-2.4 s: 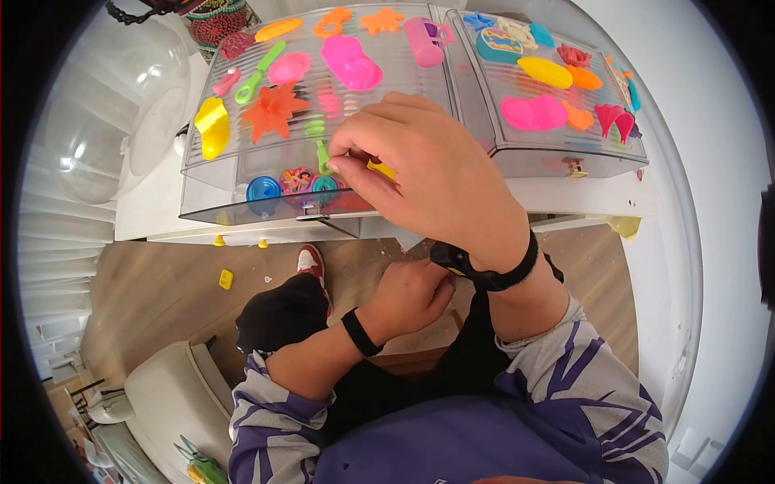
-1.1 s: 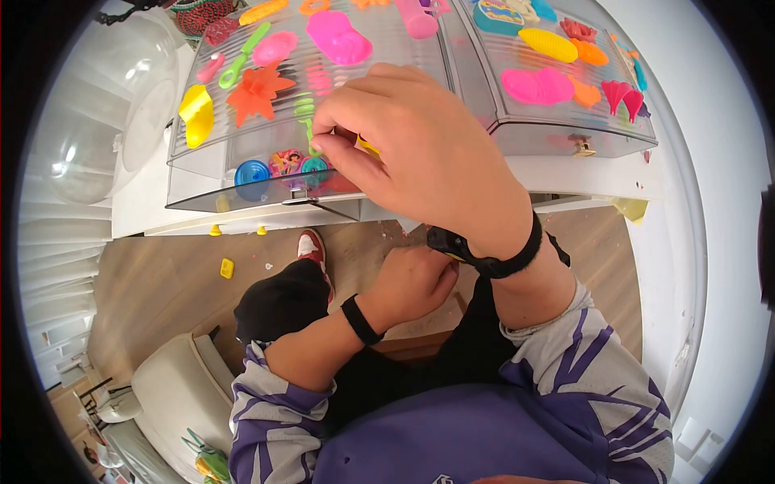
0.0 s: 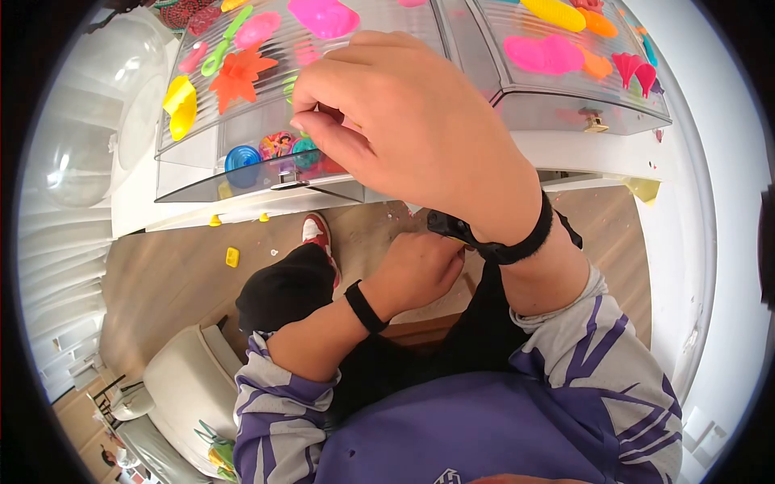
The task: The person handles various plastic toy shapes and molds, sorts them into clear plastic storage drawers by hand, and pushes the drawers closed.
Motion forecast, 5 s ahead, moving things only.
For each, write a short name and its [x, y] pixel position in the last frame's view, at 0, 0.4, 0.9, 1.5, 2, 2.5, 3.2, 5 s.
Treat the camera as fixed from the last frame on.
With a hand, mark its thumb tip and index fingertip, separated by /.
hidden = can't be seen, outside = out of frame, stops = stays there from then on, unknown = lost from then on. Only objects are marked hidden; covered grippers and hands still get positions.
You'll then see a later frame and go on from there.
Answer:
right hand: [311, 122]/[337, 117] [311, 122]/[334, 117] [312, 124]/[334, 118] [315, 124]/[324, 103] [321, 128]/[327, 104] [339, 119]/[341, 107] [308, 124]/[328, 115] unknown

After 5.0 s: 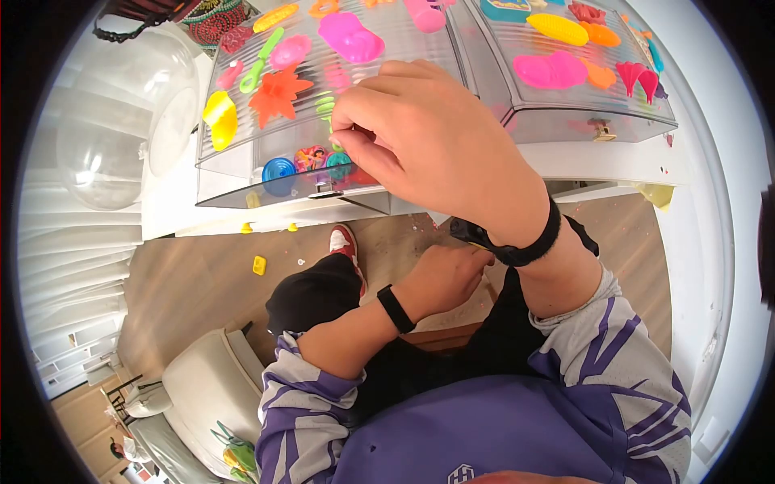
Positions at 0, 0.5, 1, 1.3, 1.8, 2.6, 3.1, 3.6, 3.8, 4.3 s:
red-orange plastic flower: [279, 96] [279, 96] [279, 96] [279, 96] [279, 96] [279, 96] [279, 96] [279, 96] [276, 93] [310, 84]
left hand: [474, 271]/[483, 262] [477, 270]/[486, 260] [476, 269]/[487, 259] [477, 269]/[487, 258] [481, 268]/[494, 246] [475, 264]/[486, 237] [472, 271]/[485, 243] [474, 266]/[487, 240] [479, 266]/[493, 240] [472, 264]/[479, 249]

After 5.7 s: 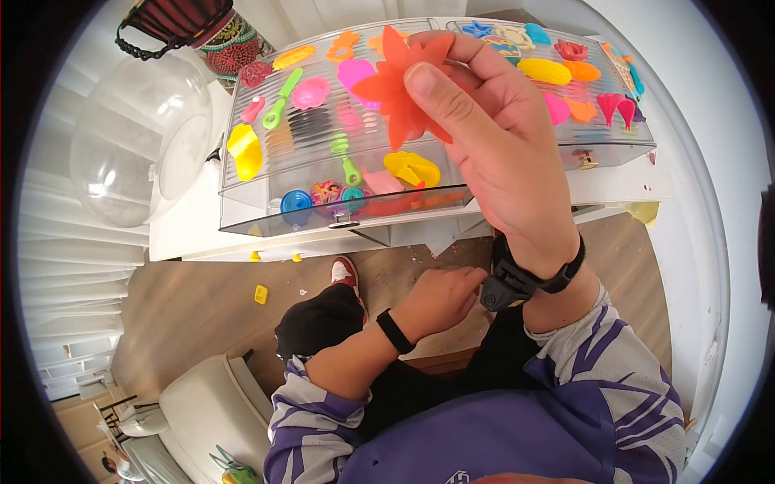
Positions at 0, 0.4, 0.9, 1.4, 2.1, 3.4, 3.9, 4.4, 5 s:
red-orange plastic flower: [404, 87] [403, 84] [419, 77] [416, 77] [411, 81] [421, 72] [427, 71] [410, 80] [397, 93]
right hand: [415, 77]/[398, 45] [409, 79]/[400, 42] [448, 58]/[416, 37] [447, 60]/[413, 41] [393, 105]/[404, 42] [423, 81]/[422, 39] [402, 94]/[397, 54] [385, 109]/[385, 57] [377, 114]/[385, 59]

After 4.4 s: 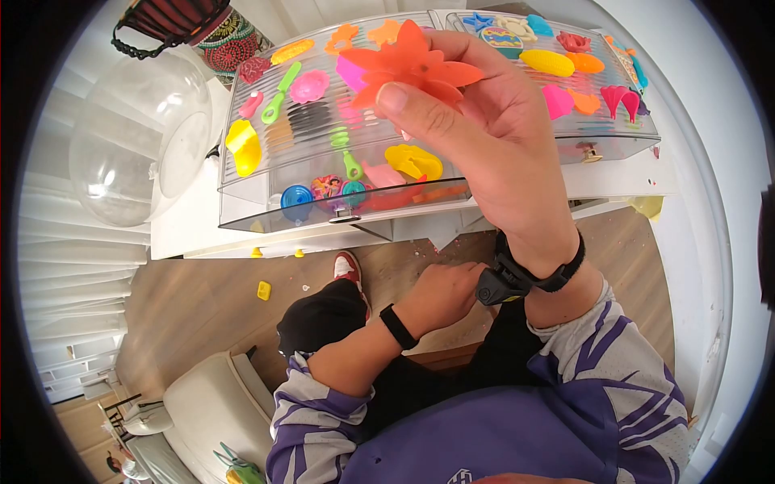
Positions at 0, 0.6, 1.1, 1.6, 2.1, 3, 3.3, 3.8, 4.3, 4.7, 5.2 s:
red-orange plastic flower: [409, 70] [395, 83] [390, 88] [380, 95] [371, 106] [356, 123] [355, 128] [350, 139] [344, 153] [343, 156] [338, 163]
right hand: [383, 99]/[383, 47] [374, 104]/[383, 48] [366, 114]/[375, 58] [361, 123]/[368, 67] [357, 139]/[352, 79] [346, 152]/[350, 96] [348, 161]/[344, 105] [343, 170]/[341, 114] [342, 179]/[339, 128] [341, 182]/[338, 134] [339, 187]/[336, 140]

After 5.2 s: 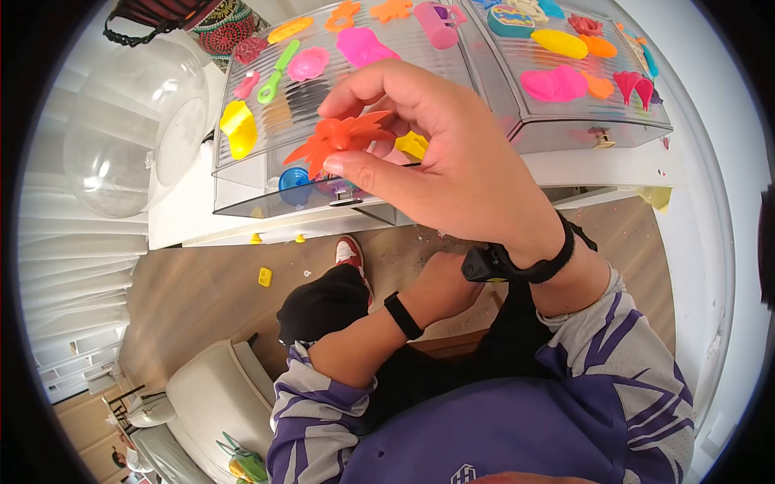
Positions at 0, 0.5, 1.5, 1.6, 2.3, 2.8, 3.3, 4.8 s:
red-orange plastic flower: [338, 139] [336, 147] [333, 158] [332, 160] [333, 170] [334, 172] [333, 175] [335, 191]
right hand: [339, 166]/[335, 114] [339, 169]/[334, 120] [339, 180]/[334, 135] [337, 182]/[335, 137] [339, 189]/[334, 151] [339, 193]/[334, 157] [342, 191]/[338, 162] [349, 200]/[342, 182]

